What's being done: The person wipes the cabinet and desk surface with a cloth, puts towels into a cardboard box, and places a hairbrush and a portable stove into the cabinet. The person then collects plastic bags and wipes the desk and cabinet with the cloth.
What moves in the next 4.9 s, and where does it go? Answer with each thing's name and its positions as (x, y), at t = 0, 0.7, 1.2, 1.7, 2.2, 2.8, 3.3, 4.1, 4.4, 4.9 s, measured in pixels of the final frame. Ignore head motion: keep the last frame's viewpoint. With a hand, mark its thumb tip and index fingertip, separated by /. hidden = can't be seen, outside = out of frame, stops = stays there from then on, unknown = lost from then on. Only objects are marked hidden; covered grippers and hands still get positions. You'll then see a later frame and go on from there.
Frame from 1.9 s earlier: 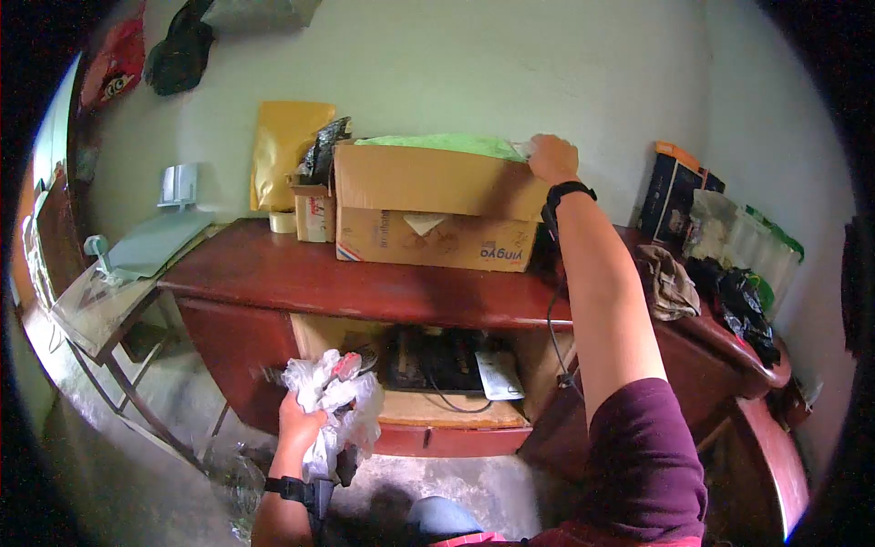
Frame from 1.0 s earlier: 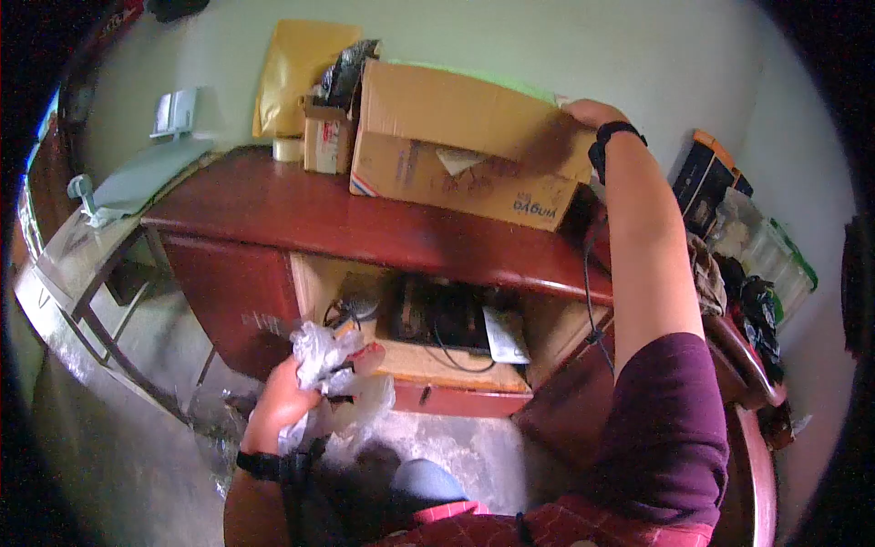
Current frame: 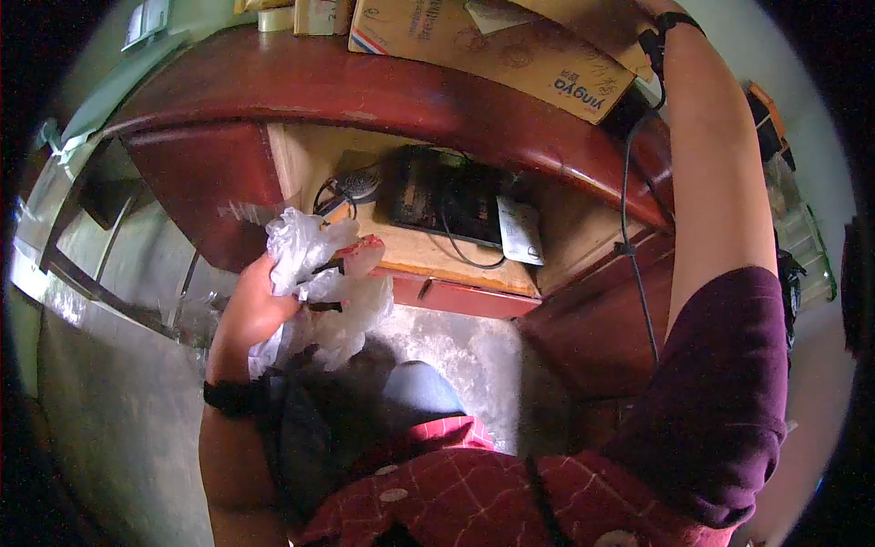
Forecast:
bunch of white plastic bags: (321, 287) (326, 294) (326, 301) (311, 312) (321, 307) (320, 296) (269, 296) (164, 177) (240, 153) (231, 197)
flat white plastic packet: (520, 231) (520, 231) (522, 230) (505, 224) (525, 244) (371, 298) (331, 219) outside stops
left hand: (297, 294)/(301, 251) (298, 304)/(295, 255) (297, 317)/(281, 274) (287, 332)/(264, 292) (285, 329)/(263, 293) (337, 282)/(335, 276) (251, 310)/(244, 283) (141, 182)/(145, 177) (198, 150)/(191, 154) (167, 190)/(153, 196)
right hand: outside/(622, 10) (677, 99)/(678, 86) (546, 262)/(556, 239) (517, 255)/(527, 238) (537, 281)/(532, 275) (384, 291)/(390, 293) (396, 152)/(390, 160) outside (628, 111)/(619, 104) (585, 102)/(585, 99)

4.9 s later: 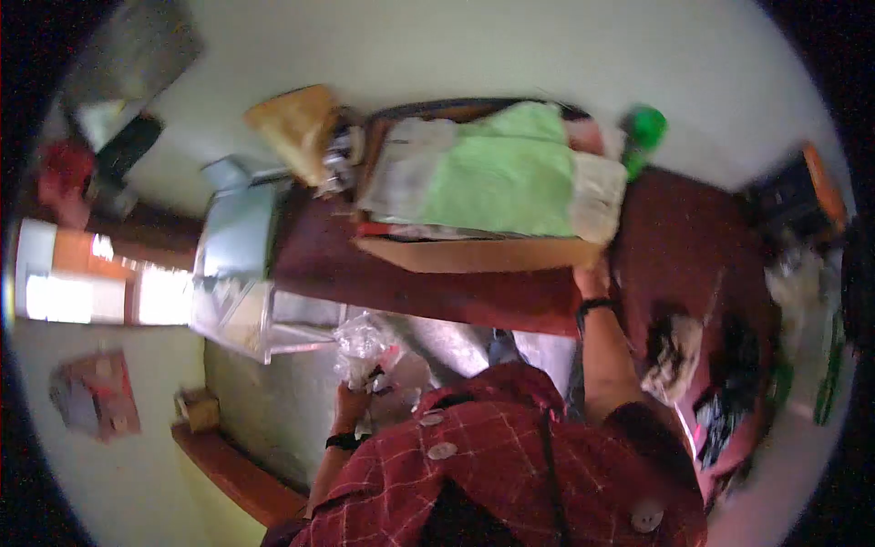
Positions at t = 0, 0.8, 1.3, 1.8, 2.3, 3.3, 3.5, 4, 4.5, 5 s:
bunch of white plastic bags: (386, 379) (369, 476) (381, 442) (386, 439) (390, 442) (393, 441) (393, 437) (385, 426) (394, 450) (410, 464)
flat white plastic packet: (406, 170) (406, 170) (406, 170) (406, 170) (406, 170) (405, 136) (412, 70) (437, 102) (409, 115) (406, 128)
left hand: (367, 389)/(357, 381) (362, 495)/(345, 487) (373, 457)/(362, 449) (374, 450)/(362, 442) (387, 462)/(374, 455) (391, 462)/(380, 455) (392, 462)/(381, 455) (377, 448)/(367, 440) (394, 468)/(381, 465) (412, 483)/(404, 486)
right hand: (574, 251)/(581, 237) (592, 249)/(598, 250) (563, 290)/(572, 291) (450, 252)/(459, 241) (471, 117)/(474, 108) (437, 97)/(441, 92) (457, 53)/(461, 41) (469, 72)/(462, 62) (430, 98)/(424, 86) (376, 144)/(370, 118)

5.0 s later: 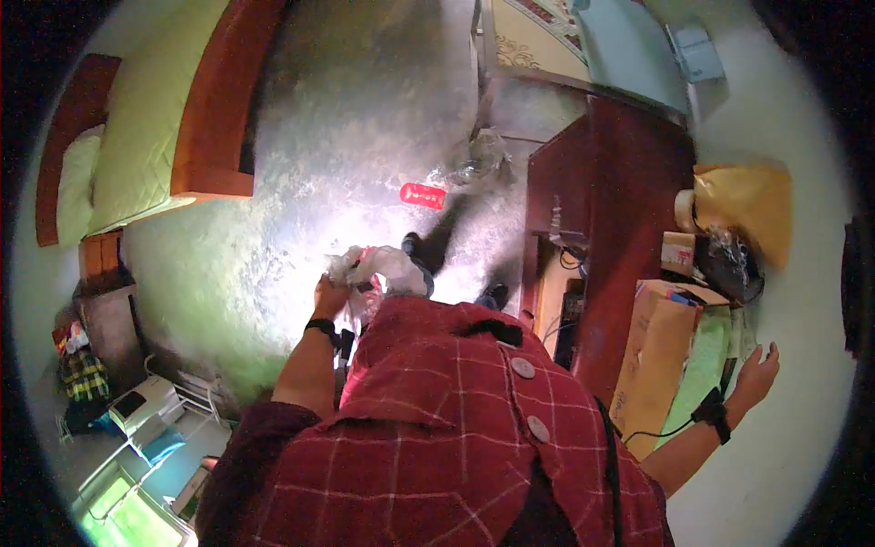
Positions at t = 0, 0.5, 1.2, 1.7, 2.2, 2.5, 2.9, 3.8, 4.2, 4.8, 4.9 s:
bunch of white plastic bags: (373, 273) (370, 216) (385, 232) (400, 230) (376, 230) (402, 184) (414, 143) (372, 403) (405, 342) (470, 390) (489, 415)
red paper envelope: (422, 196) (422, 196) (419, 204) (494, 176) (421, 170) (419, 152) (428, 141) (390, 416) (424, 307) (498, 364) (512, 395)
crumpled clear plastic bag: (477, 160) (477, 160) (477, 160) (472, 171) (414, 150) (431, 138) (474, 123) (429, 434) (459, 326) (509, 368) (526, 390)
left hand: (350, 284)/(339, 271) (353, 227)/(344, 224) (380, 242)/(376, 235) (389, 236)/(387, 231) (369, 234)/(359, 231) (400, 183)/(390, 173) (410, 155)/(419, 139) (375, 404)/(396, 403) (399, 339)/(425, 310) (472, 391)/(497, 374) (487, 420)/(510, 405)
right hand: (761, 346)/(775, 344) (451, 201)/(449, 192) (422, 204)/(430, 197) (490, 174)/(496, 174) (425, 166)/(428, 164) (433, 161)/(434, 158) (417, 169)/(443, 134) (345, 473)/(360, 474) (384, 490)/(419, 496) outside outside

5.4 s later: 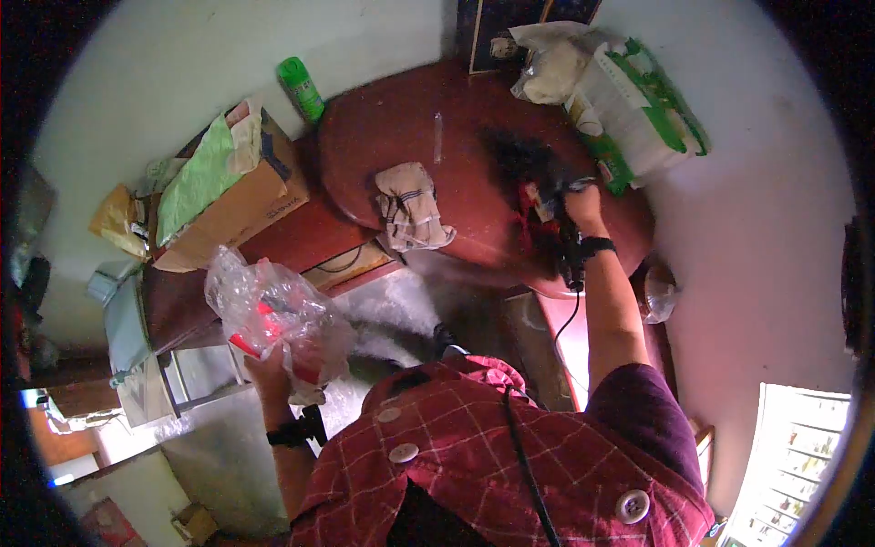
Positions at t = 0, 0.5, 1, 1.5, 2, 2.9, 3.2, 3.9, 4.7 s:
bunch of white plastic bags: (287, 342) (293, 332) (310, 394) (221, 290) (215, 277) (209, 289) (214, 303) (225, 291) (240, 276)
crumpled clear plastic bag: (273, 308) (290, 303) (332, 315) (298, 286) (269, 241) (286, 280) (251, 256) (276, 237) (280, 236)
bunch of black plastic bags: (547, 185) (580, 159) (292, 280) (290, 310) (269, 298) (260, 297) (268, 309) (270, 299) (280, 300)
beige checked cloth: (412, 208) (412, 208) (412, 208) (412, 208) (412, 208) (412, 208) (412, 208) (366, 124) (574, 185)
left hand: (279, 343)/(260, 333) (285, 338)/(269, 319) (276, 365)/(291, 347) (271, 342)/(261, 328) (270, 299)/(262, 288) (263, 329)/(261, 316) (264, 335)/(256, 325) (292, 305)/(281, 295) (285, 322)/(274, 310)
right hand: (564, 185)/(568, 181) (589, 199)/(573, 191) (310, 349)/(308, 332) (291, 353)/(285, 329) (426, 145)/(439, 143) (278, 349)/(270, 330) (323, 294)/(303, 254) (343, 130)/(337, 105) (560, 184)/(567, 154)

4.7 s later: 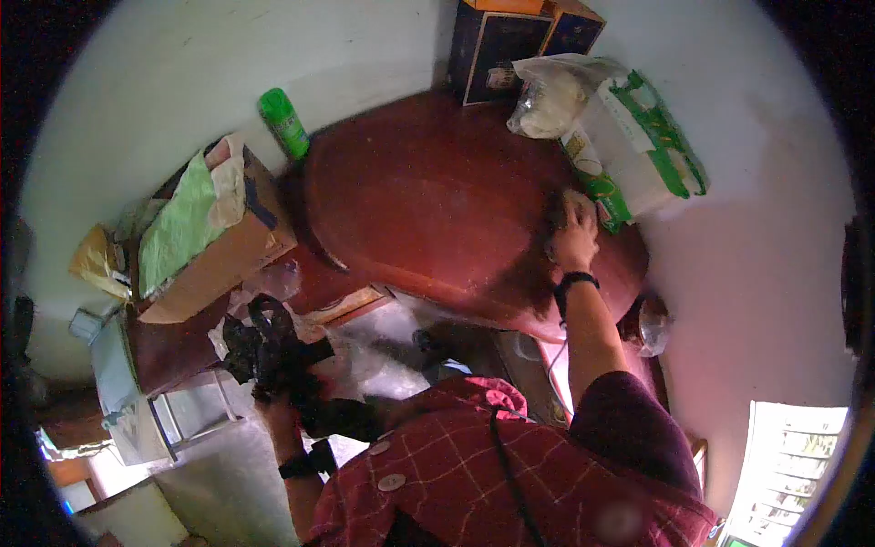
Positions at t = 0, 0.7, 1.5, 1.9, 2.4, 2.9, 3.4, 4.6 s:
bunch of white plastic bags: (235, 339) (227, 341) (220, 343) hidden hidden hidden hidden (342, 386)
crumpled clear plastic bag: (273, 294) (283, 400) (275, 348) (307, 370) (243, 315) (244, 306) (243, 331) (272, 314)
bunch of black plastic bags: (278, 358) (253, 428) (261, 365) (259, 385) (285, 351) (283, 337) (277, 367) (313, 351)
beige checked cloth: (573, 226) (363, 244) (573, 257) (312, 197) (392, 109) (476, 136) (596, 246) (639, 260)
left hand: (287, 386)/(275, 373) (260, 443)/(252, 431) (265, 390)/(258, 380) (263, 401)/(258, 393) (275, 365)/(272, 362) (282, 352)/(275, 349) (277, 389)/(273, 380) (299, 376)/(297, 367)
right hand: (561, 229)/(570, 198) (347, 270)/(339, 248) (558, 248)/(574, 228) (303, 212)/(302, 201) (394, 112)/(376, 98) (473, 145)/(467, 123) (587, 264)/(594, 235) (636, 240)/(643, 228)

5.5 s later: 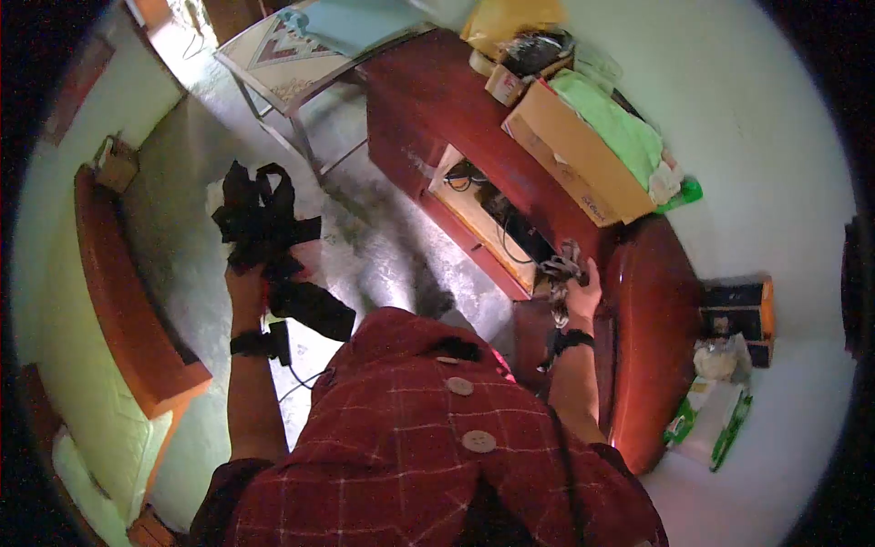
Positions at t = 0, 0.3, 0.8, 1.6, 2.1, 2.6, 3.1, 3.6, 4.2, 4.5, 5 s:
bunch of white plastic bags: (343, 287) (269, 274) hidden hidden (250, 95) (249, 97) hidden hidden hidden hidden hidden
crumpled clear plastic bag: (239, 219) (254, 252) (241, 148) (250, 104) (277, 90) (277, 97) (285, 98) (282, 94) (279, 126) (263, 198) (244, 222)
bunch of black plastic bags: (269, 235) (217, 268) (252, 174) (253, 137) (285, 91) (281, 99) (285, 95) (287, 94) (283, 124) (277, 166) (256, 181)
beige checked cloth: (565, 269) (552, 226) (457, 110) (422, 64) stops
left hand: (266, 260)/(257, 244) (224, 288)/(215, 279) (238, 182)/(235, 178) (238, 143)/(233, 136) (266, 93)/(267, 88) (265, 103)/(259, 97) (280, 87)/(278, 78) (287, 91)/(288, 85) (271, 123)/(273, 122) (258, 162)/(267, 151) (238, 184)/(242, 168)
right hand: (573, 279)/(590, 259) (551, 220)/(576, 213) (442, 107)/(447, 88) (420, 114)/(418, 111) (424, 150)/(450, 154) (415, 148)/(447, 153) (374, 164)/(398, 159) (387, 305)/(394, 307) (330, 352)/(335, 348) (336, 392)/(343, 386) (328, 419)/(330, 423)

